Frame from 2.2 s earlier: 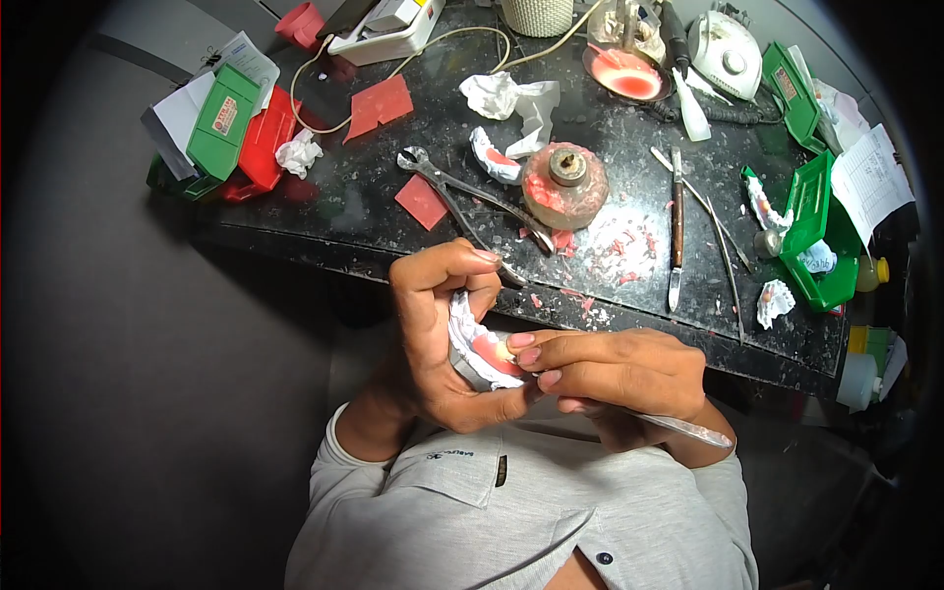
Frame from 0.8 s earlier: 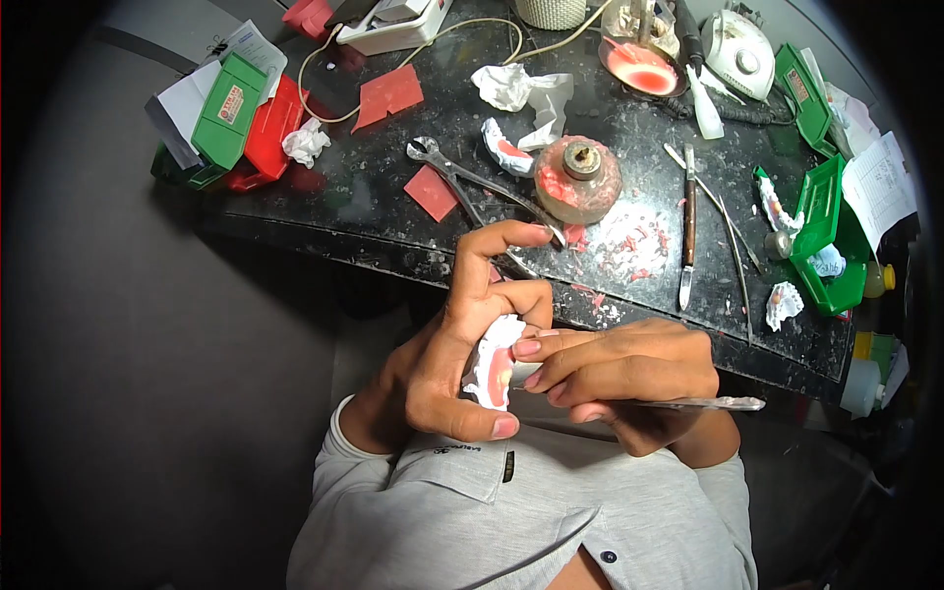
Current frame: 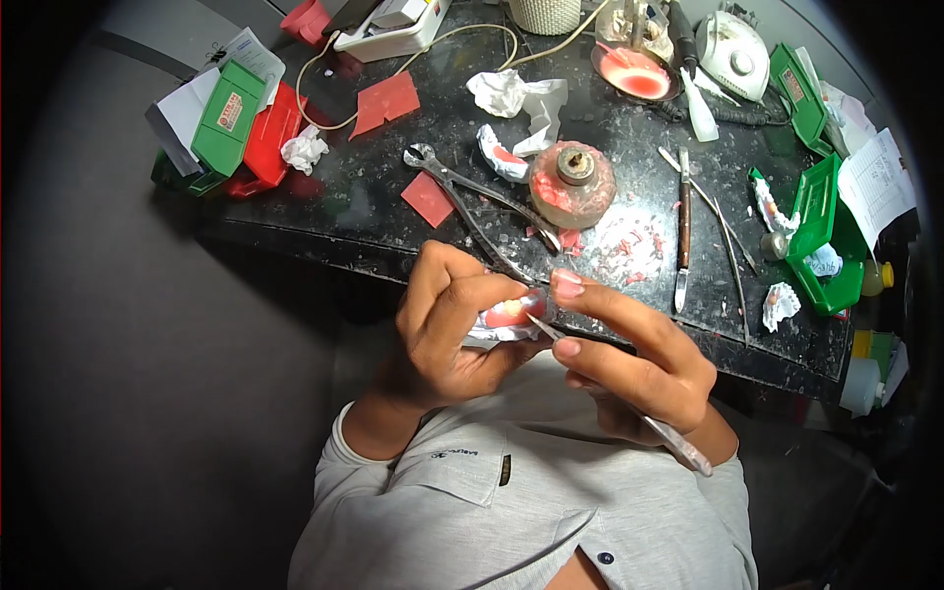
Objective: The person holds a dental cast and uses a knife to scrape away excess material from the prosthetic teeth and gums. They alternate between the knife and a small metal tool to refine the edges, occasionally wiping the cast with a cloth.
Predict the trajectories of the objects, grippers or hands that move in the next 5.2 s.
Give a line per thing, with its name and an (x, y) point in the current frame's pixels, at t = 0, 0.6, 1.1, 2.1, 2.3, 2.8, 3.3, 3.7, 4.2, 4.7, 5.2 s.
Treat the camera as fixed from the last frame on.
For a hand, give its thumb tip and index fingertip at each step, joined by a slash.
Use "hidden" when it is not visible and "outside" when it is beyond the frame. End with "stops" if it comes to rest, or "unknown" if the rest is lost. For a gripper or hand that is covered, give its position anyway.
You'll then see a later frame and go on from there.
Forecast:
white dental cast with pink wax and teeth: (506, 319) (503, 339) (504, 338) (502, 341) (498, 346) (496, 368) (496, 367) (497, 367) (501, 366) (503, 365) (514, 319)
slim steel wax carving tool: (622, 398) (631, 420) (632, 419) (634, 407) (636, 401) (638, 397) (635, 398) (638, 389) (640, 375) (651, 364) (644, 378)
left hand: (554, 327)/(523, 280) (544, 346)/(524, 299) (547, 348)/(522, 302) (546, 377)/(520, 301) (525, 375)/(521, 287) (504, 412)/(521, 241) (504, 414)/(520, 243) (508, 422)/(517, 239) (509, 411)/(520, 242) (513, 409)/(528, 248) (551, 311)/(518, 280)
right hand: (562, 369)/(567, 333) (554, 385)/(550, 353) (552, 383)/(552, 354) (553, 380)/(556, 356) (559, 383)/(559, 361) (553, 397)/(553, 377) (551, 397)/(549, 380) (553, 390)/(548, 373) (558, 383)/(557, 366) (573, 376)/(572, 358) (579, 342)/(572, 326)

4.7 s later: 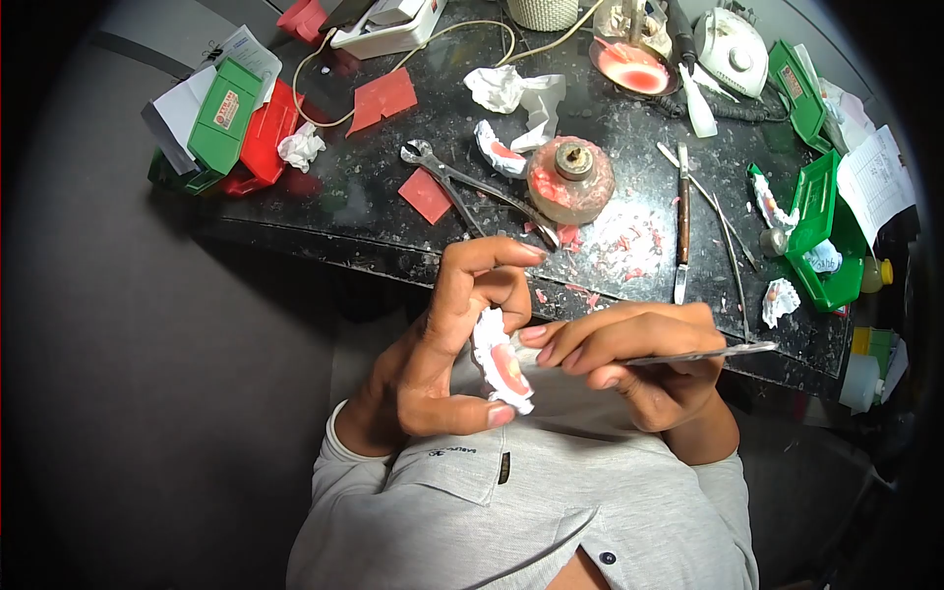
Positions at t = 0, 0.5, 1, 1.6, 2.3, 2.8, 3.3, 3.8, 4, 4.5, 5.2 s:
white dental cast with pink wax and teeth: (501, 361) (513, 316) (511, 315) (518, 321) (514, 321) (513, 313) (515, 299) (511, 304) (538, 288) (530, 306) (529, 308)
slim steel wax carving tool: (652, 360) (645, 374) (635, 379) (648, 372) (639, 381) (657, 354) (662, 374) (627, 387) (655, 338) (655, 350) (659, 363)
left hand: (512, 407)/(526, 243) (550, 307)/(517, 276) (539, 300)/(511, 277) (543, 315)/(516, 288) (542, 312)/(517, 285) (555, 314)/(510, 278) (554, 304)/(518, 262) (550, 309)/(521, 240) (540, 318)/(536, 218) (546, 368)/(509, 247) (550, 376)/(505, 250)
right hand: (572, 372)/(571, 354) (579, 338)/(572, 322) (570, 344)/(563, 327) (571, 363)/(578, 324) (571, 354)/(568, 326) (577, 367)/(586, 319) (585, 378)/(591, 303) (552, 351)/(531, 302) (589, 311)/(571, 260) (598, 355)/(600, 304) (582, 356)/(586, 319)

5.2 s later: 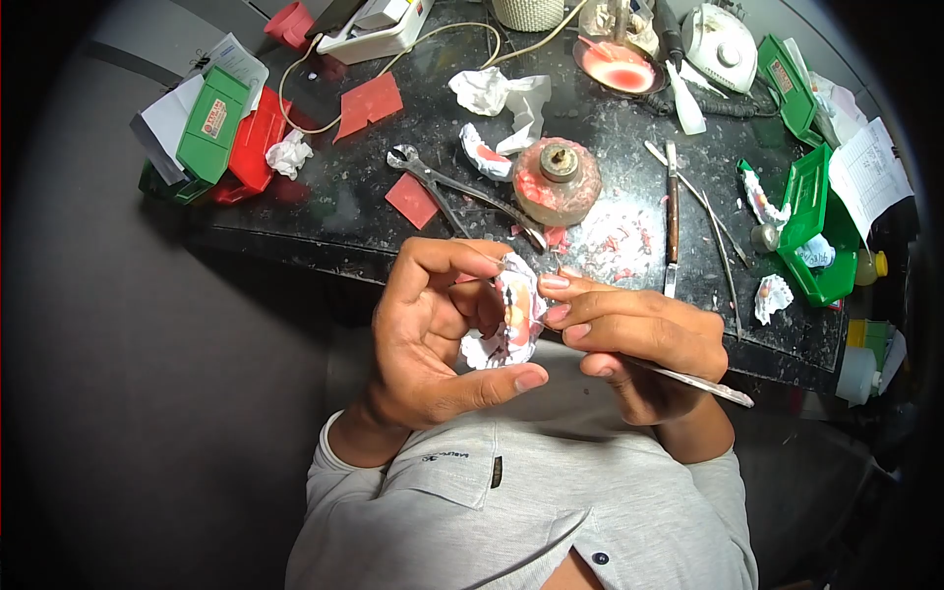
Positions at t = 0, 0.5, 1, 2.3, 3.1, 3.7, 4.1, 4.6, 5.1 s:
white dental cast with pink wax and teeth: (513, 313) (512, 313) (508, 317) (511, 314) (507, 318) (506, 316) (499, 337) stops
slim steel wax carving tool: (646, 366) (651, 361) (715, 362) (636, 421) (639, 416) (656, 394) (647, 357) (645, 355) (669, 320)
left hand: (537, 381)/(487, 256) (536, 372)/(488, 252) (456, 311)/(515, 266) (488, 364)/(503, 244) (465, 351)/(512, 251) (442, 324)/(513, 257) (466, 329)/(523, 294) (477, 342)/(525, 299) (471, 342)/(530, 294)
right hand: (568, 360)/(570, 323) (575, 358)/(576, 322) (636, 418)/(644, 352) (548, 378)/(552, 341) (557, 373)/(558, 341) (584, 347)/(583, 329) (556, 348)/(557, 329) (556, 350)/(553, 329) (594, 331)/(591, 308)

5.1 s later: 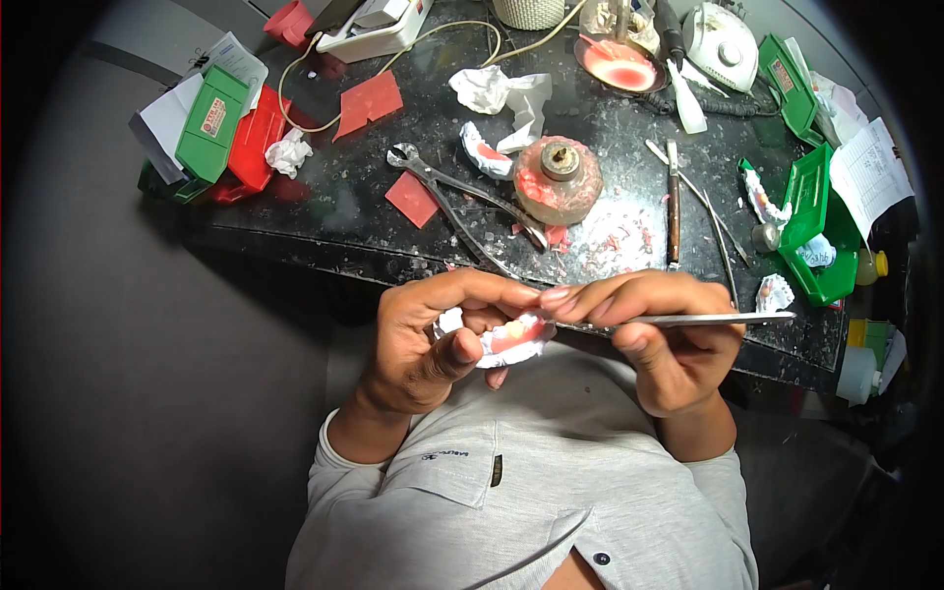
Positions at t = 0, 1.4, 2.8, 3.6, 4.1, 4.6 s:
white dental cast with pink wax and teeth: (507, 338) (485, 312) (411, 228) (384, 235) (367, 264) (366, 217)
slim steel wax carving tool: (671, 320) (643, 400) (808, 293) (656, 227) hidden hidden
left hand: (472, 342)/(531, 293) (424, 319)/(489, 252) (346, 193)/(402, 168) (325, 200)/(445, 176) (280, 226)/(401, 250) (265, 214)/(394, 183)
right hand: (596, 330)/(593, 308) (561, 373)/(558, 344) (788, 257)/(780, 230) (678, 234)/(696, 231) (564, 234)/(611, 171) (553, 220)/(607, 156)

